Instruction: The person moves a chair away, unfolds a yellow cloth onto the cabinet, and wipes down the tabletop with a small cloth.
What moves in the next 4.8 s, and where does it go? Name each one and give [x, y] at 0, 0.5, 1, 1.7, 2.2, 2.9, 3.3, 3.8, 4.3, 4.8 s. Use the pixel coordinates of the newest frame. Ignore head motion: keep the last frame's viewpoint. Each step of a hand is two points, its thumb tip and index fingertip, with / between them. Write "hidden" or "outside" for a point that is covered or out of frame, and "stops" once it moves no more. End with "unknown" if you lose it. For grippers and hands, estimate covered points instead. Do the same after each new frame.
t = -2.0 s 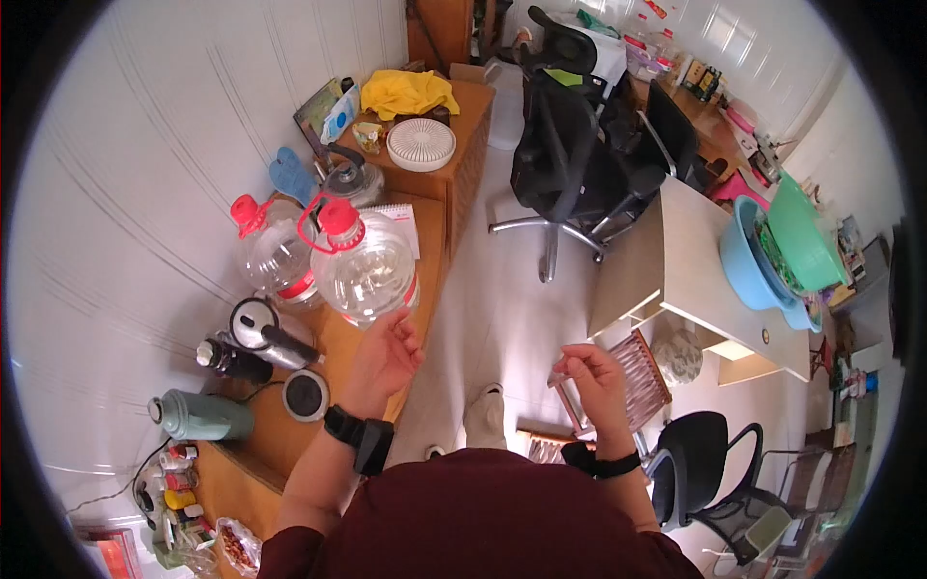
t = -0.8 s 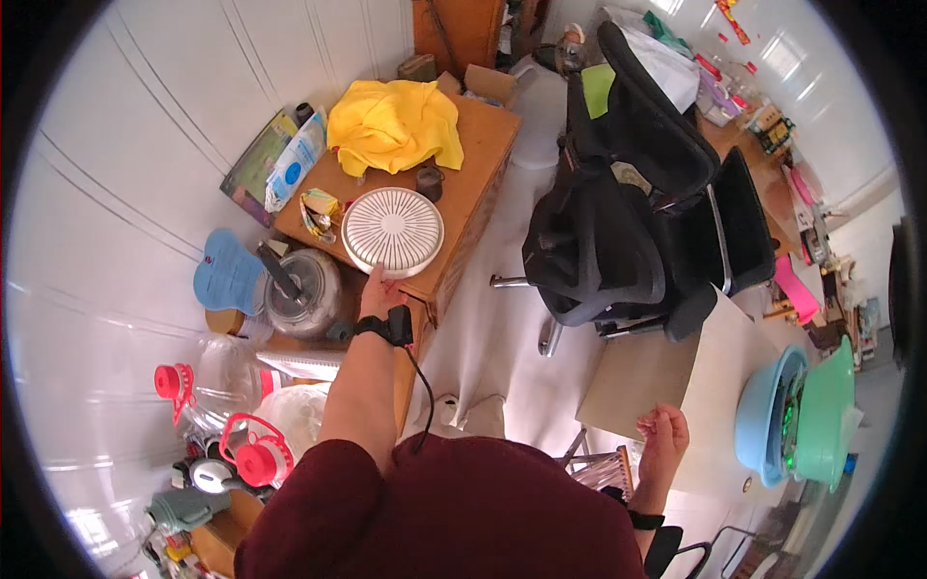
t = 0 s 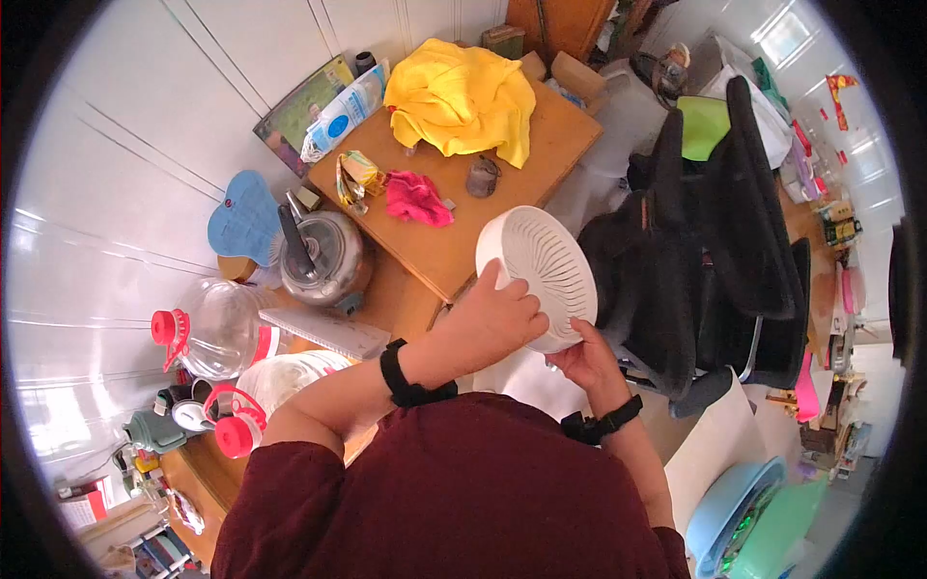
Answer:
white round plastic basket: [537, 275] [544, 279] [552, 327] [574, 402] [602, 450] [640, 455] [669, 478] [694, 507] [662, 516] [676, 505]
small pink cloth: [416, 198] [425, 193] [483, 278] [425, 232] stops
black office chair with headrest: [671, 275] [671, 275] [671, 275] [671, 275] [654, 285] [673, 293] [701, 294] [698, 304] [698, 333] [692, 324]
left hand: [519, 336]/[532, 318] [440, 198]/[425, 169] [491, 310]/[500, 301] [612, 320]/[658, 286] [665, 355]/[707, 334] [670, 362]/[701, 333] [697, 397]/[727, 367] [676, 363]/[699, 337] [661, 293]/[668, 231] [712, 312]/[697, 264]
right hand: [573, 316]/[559, 306] [584, 313]/[586, 298] [594, 357]/[599, 336] [585, 425]/[584, 412] [597, 481]/[600, 470] [621, 492]/[628, 478] [641, 519]/[647, 500] [654, 538]/[664, 520] [627, 544]/[635, 526] [655, 516]/[654, 510]

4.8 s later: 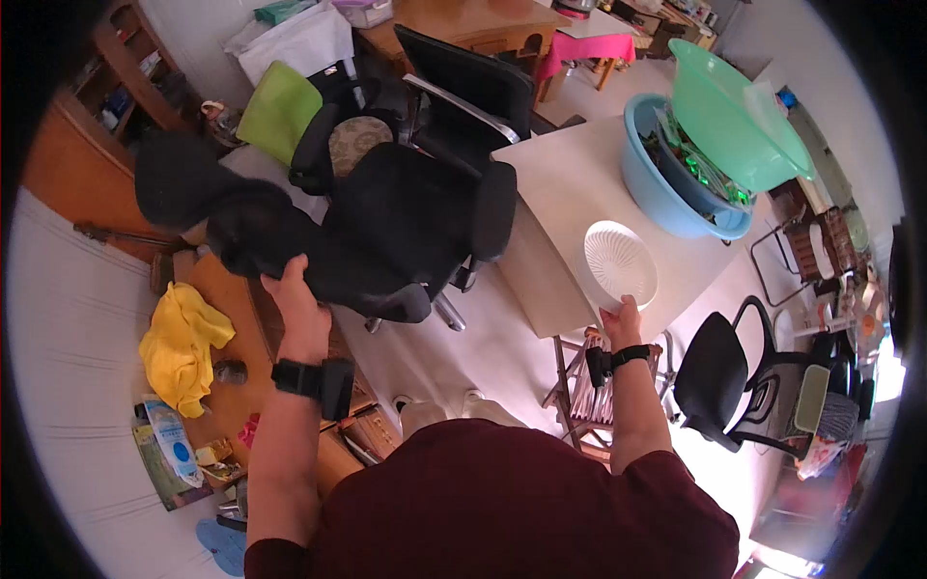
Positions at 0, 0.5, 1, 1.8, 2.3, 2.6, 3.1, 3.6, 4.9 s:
white round plastic basket: [616, 268] [619, 259] [600, 279] [600, 279] hidden hidden hidden hidden hidden
black office chair with headrest: [362, 239] [336, 236] [322, 244] [311, 261] [231, 229] stops
small brown can: [230, 372] [230, 372] [230, 372] [230, 372] [230, 372] [227, 373] [218, 369] [128, 310] [145, 322]
left hand: [302, 255]/[274, 250] [302, 266]/[277, 267] [322, 283]/[312, 287] [247, 353]/[260, 344] [196, 464]/[198, 459] [200, 484]/[202, 488] [195, 426]/[177, 421] [226, 421]/[217, 421] [226, 425]/[216, 422]
right hand: [624, 292]/[619, 289] [612, 280]/[631, 288] [383, 307]/[386, 259] [402, 307]/[405, 270] [242, 398]/[244, 385] [221, 391]/[207, 367] [194, 371]/[206, 367] [116, 313]/[123, 303] [136, 336]/[131, 323]

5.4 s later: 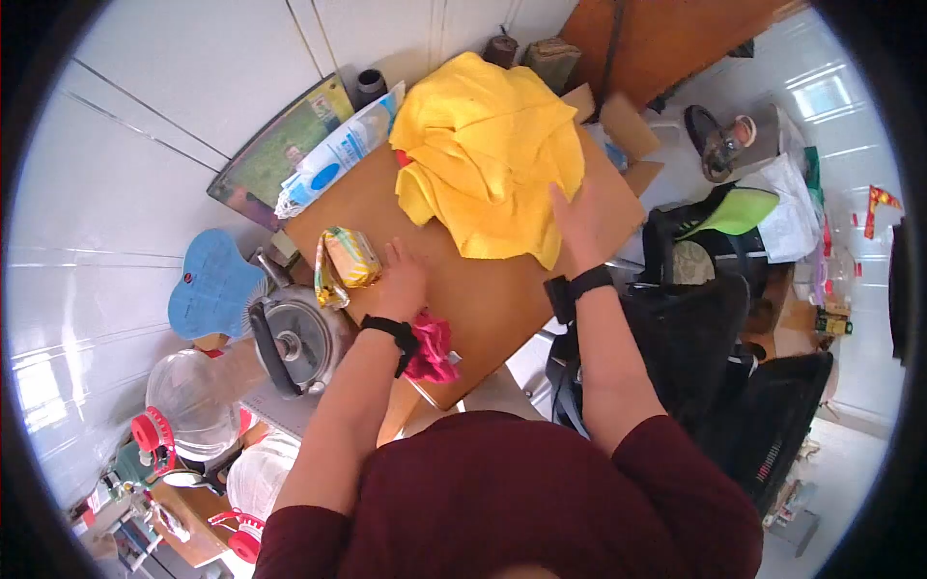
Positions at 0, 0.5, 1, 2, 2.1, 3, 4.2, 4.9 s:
yellow cloth: [487, 156] [494, 154] [505, 161] [522, 146] [524, 150] [526, 162] [506, 170] [508, 154]
left hand: [414, 277]/[412, 254] [485, 221]/[478, 207] [494, 149]/[496, 141] [518, 182]/[517, 176] [491, 143]/[491, 137] [466, 150]/[466, 138] [460, 225]/[462, 205] [465, 220]/[461, 205]
right hand: [554, 187]/[579, 177] [563, 205]/[559, 214] [594, 206]/[585, 206] [636, 148]/[627, 143] [639, 146]/[627, 141] [632, 165]/[636, 159] [593, 245]/[605, 235] [621, 178]/[617, 178]

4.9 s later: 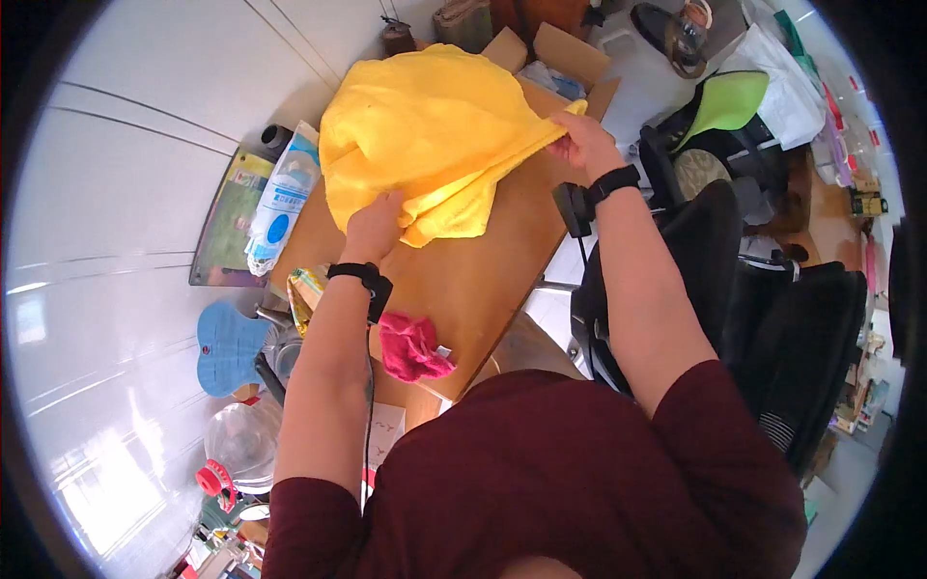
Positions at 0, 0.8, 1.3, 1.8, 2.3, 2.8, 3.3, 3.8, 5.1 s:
blue and white pack of face masks: [282, 200] [282, 200] [282, 200] [282, 200] [282, 200] [282, 200] [282, 200] [307, 217] [469, 137]
yellow cloth: [430, 138] [433, 135] [591, 86] [558, 226] [526, 310] [457, 349] [436, 325] stops
left hand: [403, 221]/[395, 208] [397, 185]/[400, 179] [646, 191]/[653, 185] [528, 306]/[543, 280] [492, 426]/[492, 399] [417, 381]/[414, 359] [352, 357]/[352, 332] [358, 372]/[352, 359] [297, 295]/[286, 287]
right hand: [551, 113]/[550, 115] [473, 174]/[483, 180] [619, 134]/[585, 126] [605, 192]/[570, 179] [527, 270]/[532, 245] [411, 325]/[421, 303] [388, 201]/[402, 190] [311, 207]/[316, 210] [460, 155]/[459, 143]

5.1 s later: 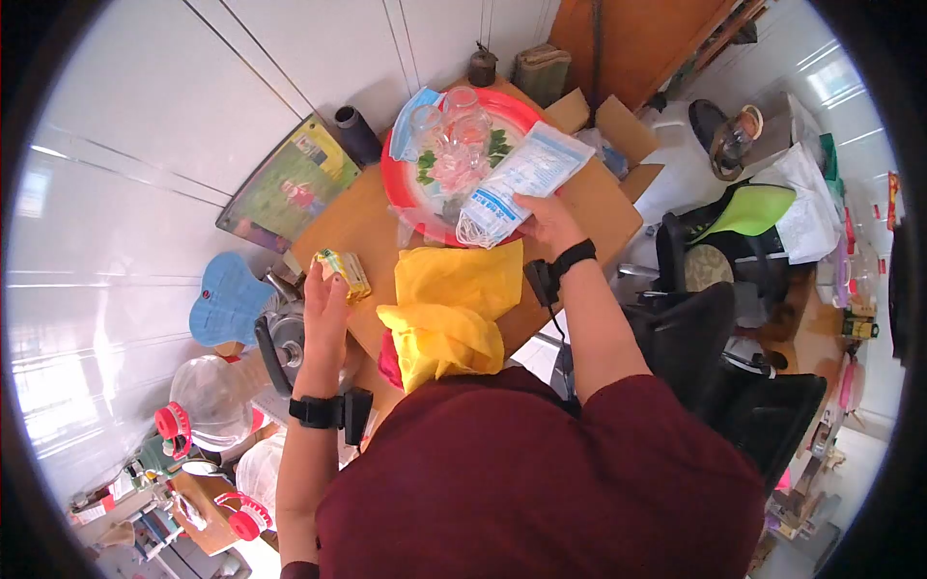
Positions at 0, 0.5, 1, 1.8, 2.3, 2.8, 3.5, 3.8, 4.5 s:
blue and white pack of face masks: [521, 182] [549, 158] [584, 134] stops
yellow cloth: [442, 342] [442, 342] [442, 342] [440, 359] [441, 366] [457, 334] [445, 277] [445, 308] [281, 361]
yellow cloth: hidden hidden hidden hidden hidden hidden [377, 484] [377, 484] [410, 388]
left hand: [336, 275]/[321, 264] [344, 320]/[332, 299] [346, 343]/[325, 320] [416, 398]/[387, 345] [401, 369]/[407, 351] [404, 384]/[363, 340] [363, 374]/[329, 332] [377, 407]/[370, 278] [195, 391]/[197, 379]
right hand: [512, 197]/[513, 185] [554, 166]/[551, 161] [621, 149]/[608, 144] [438, 357]/[445, 352] [451, 394]/[456, 370] [493, 336]/[487, 318] [459, 211]/[480, 141] [275, 415]/[298, 371] [440, 383]/[466, 363]

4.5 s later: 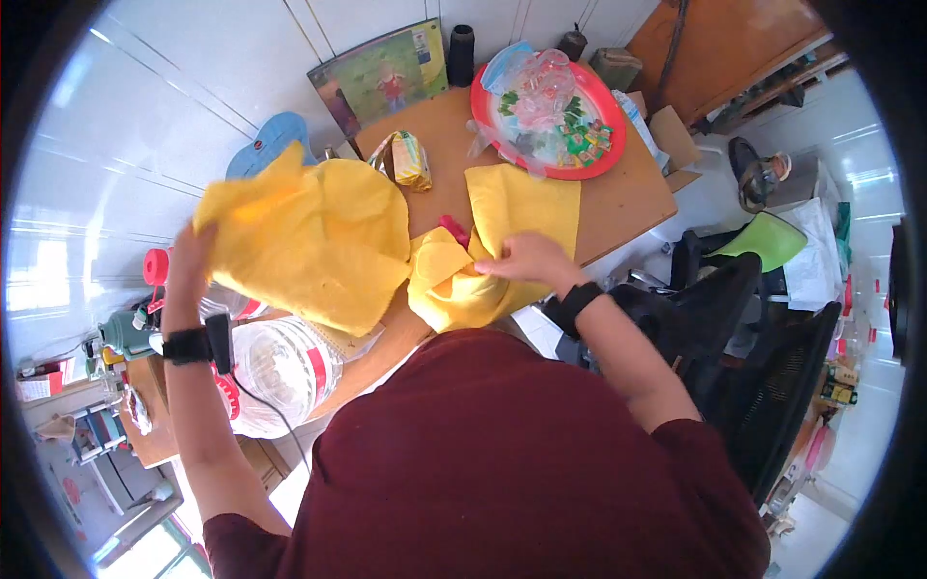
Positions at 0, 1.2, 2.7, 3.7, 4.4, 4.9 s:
yellow cloth: [307, 239] hidden [357, 212] stops
yellow cloth: [455, 279] [546, 247] [695, 4] [551, 97] [545, 115] [545, 115]
yellow cloth: [524, 207] [524, 207] [524, 207] [524, 207] [489, 215] [486, 236]
left hand: [212, 225]/[217, 217] [539, 84]/[618, 127] unknown
right hand: [494, 274]/[519, 266] [580, 250]/[573, 239] [826, 88]/[829, 80] [543, 169]/[536, 161] [499, 227]/[517, 223] [494, 251]/[500, 254]

